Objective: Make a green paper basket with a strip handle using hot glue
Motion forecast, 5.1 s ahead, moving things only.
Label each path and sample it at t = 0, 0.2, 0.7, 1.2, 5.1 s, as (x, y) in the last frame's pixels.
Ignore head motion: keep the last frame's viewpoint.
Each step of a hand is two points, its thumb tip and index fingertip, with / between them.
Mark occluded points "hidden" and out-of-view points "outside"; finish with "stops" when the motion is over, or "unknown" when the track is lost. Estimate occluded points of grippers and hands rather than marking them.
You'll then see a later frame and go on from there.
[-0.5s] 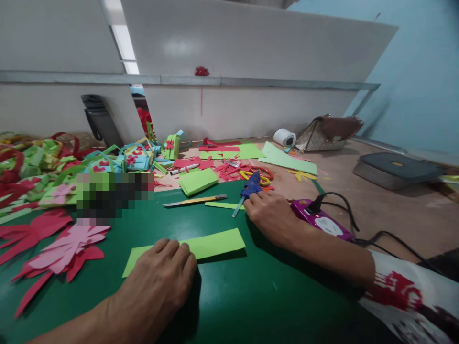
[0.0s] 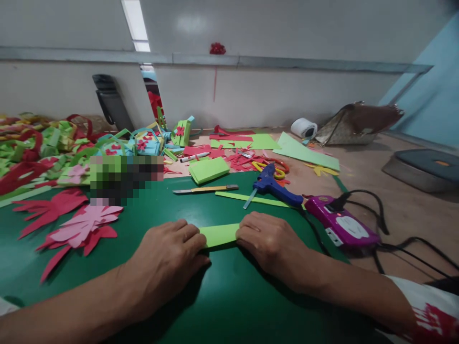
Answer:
wide green paper strip: (212, 237) (211, 236) (204, 235) (203, 234) (221, 231)
left hand: (206, 251)/(200, 254) (183, 242)/(183, 256) (164, 239)/(158, 255) (162, 235)/(154, 251) (168, 260)/(194, 249)
right hand: (240, 234)/(245, 249) (241, 238)/(247, 246) (241, 229)/(252, 242) (243, 226)/(253, 239) (276, 241)/(266, 247)

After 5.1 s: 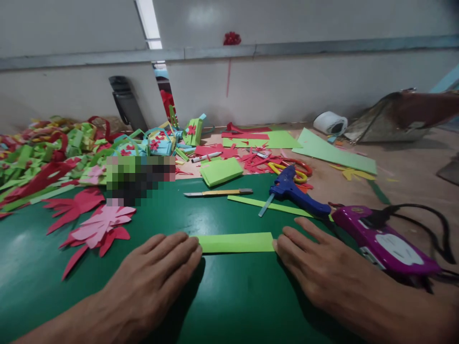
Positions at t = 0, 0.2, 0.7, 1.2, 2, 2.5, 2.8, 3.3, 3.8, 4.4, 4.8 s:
wide green paper strip: (233, 243) (224, 244) (236, 241) (235, 240) (234, 241) (234, 241) (234, 242) (228, 241) (242, 242) (236, 249) (220, 251)
left hand: (176, 274)/(203, 262) (197, 279)/(205, 263) (213, 259)/(212, 253) (205, 237)/(201, 256) (205, 234)/(198, 251) (204, 234)/(198, 249) (203, 235)/(198, 249) (203, 256)/(228, 242) (202, 251)/(230, 245) (225, 254)/(249, 251) (191, 245)/(184, 261)
right hand: (296, 258)/(284, 264) (290, 257)/(267, 250) (277, 246)/(268, 251) (262, 236)/(273, 251) (263, 230)/(271, 245) (265, 230)/(270, 245) (262, 230)/(268, 243) (252, 255)/(228, 238) (294, 256)/(271, 247) (254, 248)/(258, 258) (249, 248)/(258, 256)

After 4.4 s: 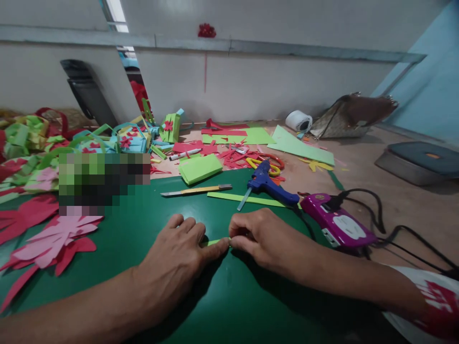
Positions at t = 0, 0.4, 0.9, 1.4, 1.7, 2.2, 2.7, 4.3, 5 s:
wide green paper strip: (217, 243) (201, 247) (198, 247) (199, 247) (208, 245) (208, 244) (207, 247) (224, 245) (219, 243)
left hand: (206, 249)/(230, 243) (170, 245)/(163, 263) (163, 244)/(155, 262) (164, 245)/(155, 262) (162, 253)/(200, 233) (172, 250)/(216, 241) (94, 293)/(146, 265) (188, 279)/(198, 273) (198, 258)/(208, 254)
right hand: (234, 240)/(238, 249) (230, 240)/(238, 247) (230, 239)/(238, 249) (229, 237)/(241, 249) (233, 235)/(239, 244) (233, 235)/(238, 243) (233, 236)/(238, 245) (301, 249)/(274, 238) (247, 239)/(243, 249)

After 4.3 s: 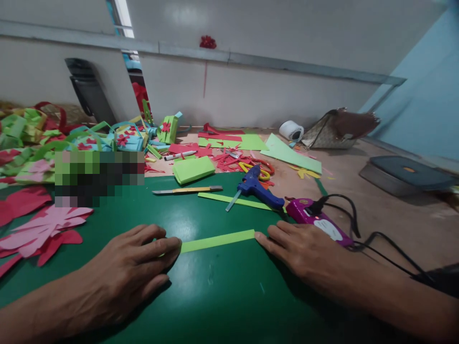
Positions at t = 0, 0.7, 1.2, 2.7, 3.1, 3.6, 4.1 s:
wide green paper strip: (209, 243) (205, 240) (209, 244) (204, 245) (196, 245) (199, 242) (203, 240)
left hand: (171, 272)/(181, 267) (182, 253)/(193, 251) (199, 234)/(203, 201) (142, 265)/(165, 252) (117, 263)/(141, 249) (132, 265)/(146, 244) (187, 299)/(197, 259)
right hand: (283, 249)/(258, 238) (232, 237)/(227, 247) (217, 241)/(223, 239) (275, 250)/(244, 245) (280, 250)/(250, 247) (274, 239)/(244, 235) (222, 264)/(203, 251)

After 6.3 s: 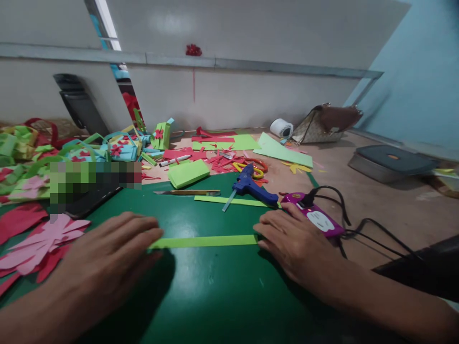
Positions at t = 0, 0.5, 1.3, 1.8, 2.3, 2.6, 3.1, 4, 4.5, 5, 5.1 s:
blue hot glue gun: (247, 183) (247, 183) (247, 183) (248, 181) (247, 181) (278, 167) (289, 189) (251, 232) (259, 226) (262, 218) (261, 215)
wide green paper strip: (205, 241) (213, 248) (195, 255) (188, 234) (183, 247) (188, 245) (185, 241) (176, 252) stops
right hand: (264, 238)/(255, 239) (243, 241)/(250, 253) (215, 261)/(223, 269) (251, 194)/(250, 183) (260, 193)/(251, 173) (271, 179)/(268, 166) (267, 215)/(274, 234) (248, 260)/(251, 261) (280, 270)/(260, 254) (277, 252)/(266, 245) (274, 248)/(263, 242)

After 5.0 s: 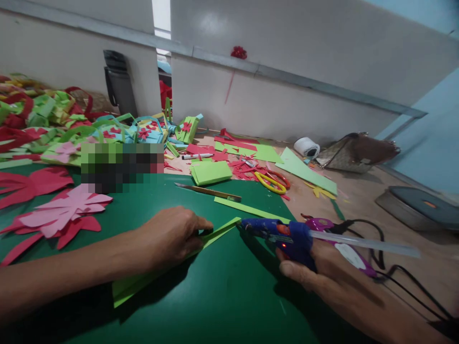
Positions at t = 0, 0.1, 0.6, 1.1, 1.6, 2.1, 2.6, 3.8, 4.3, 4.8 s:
blue hot glue gun: (284, 237) (285, 234) (285, 234) (281, 242) (277, 251) (269, 259) (316, 227) (257, 195) (259, 195) (271, 193)
wide green paper strip: (189, 252) (189, 252) (188, 252) (188, 253) (189, 253) (192, 252) (197, 246) (199, 246) (194, 248) (192, 251)
left hand: (195, 240)/(204, 247) (197, 240)/(206, 246) (199, 240)/(204, 246) (200, 238)/(204, 244) (196, 239)/(205, 244) (196, 242)/(211, 237) (199, 240)/(217, 235) (218, 284)/(212, 248) (221, 254)/(205, 255) (219, 239)/(234, 232)
right hand: (304, 280)/(288, 268) (302, 275)/(286, 264) (288, 257)/(293, 265) unknown

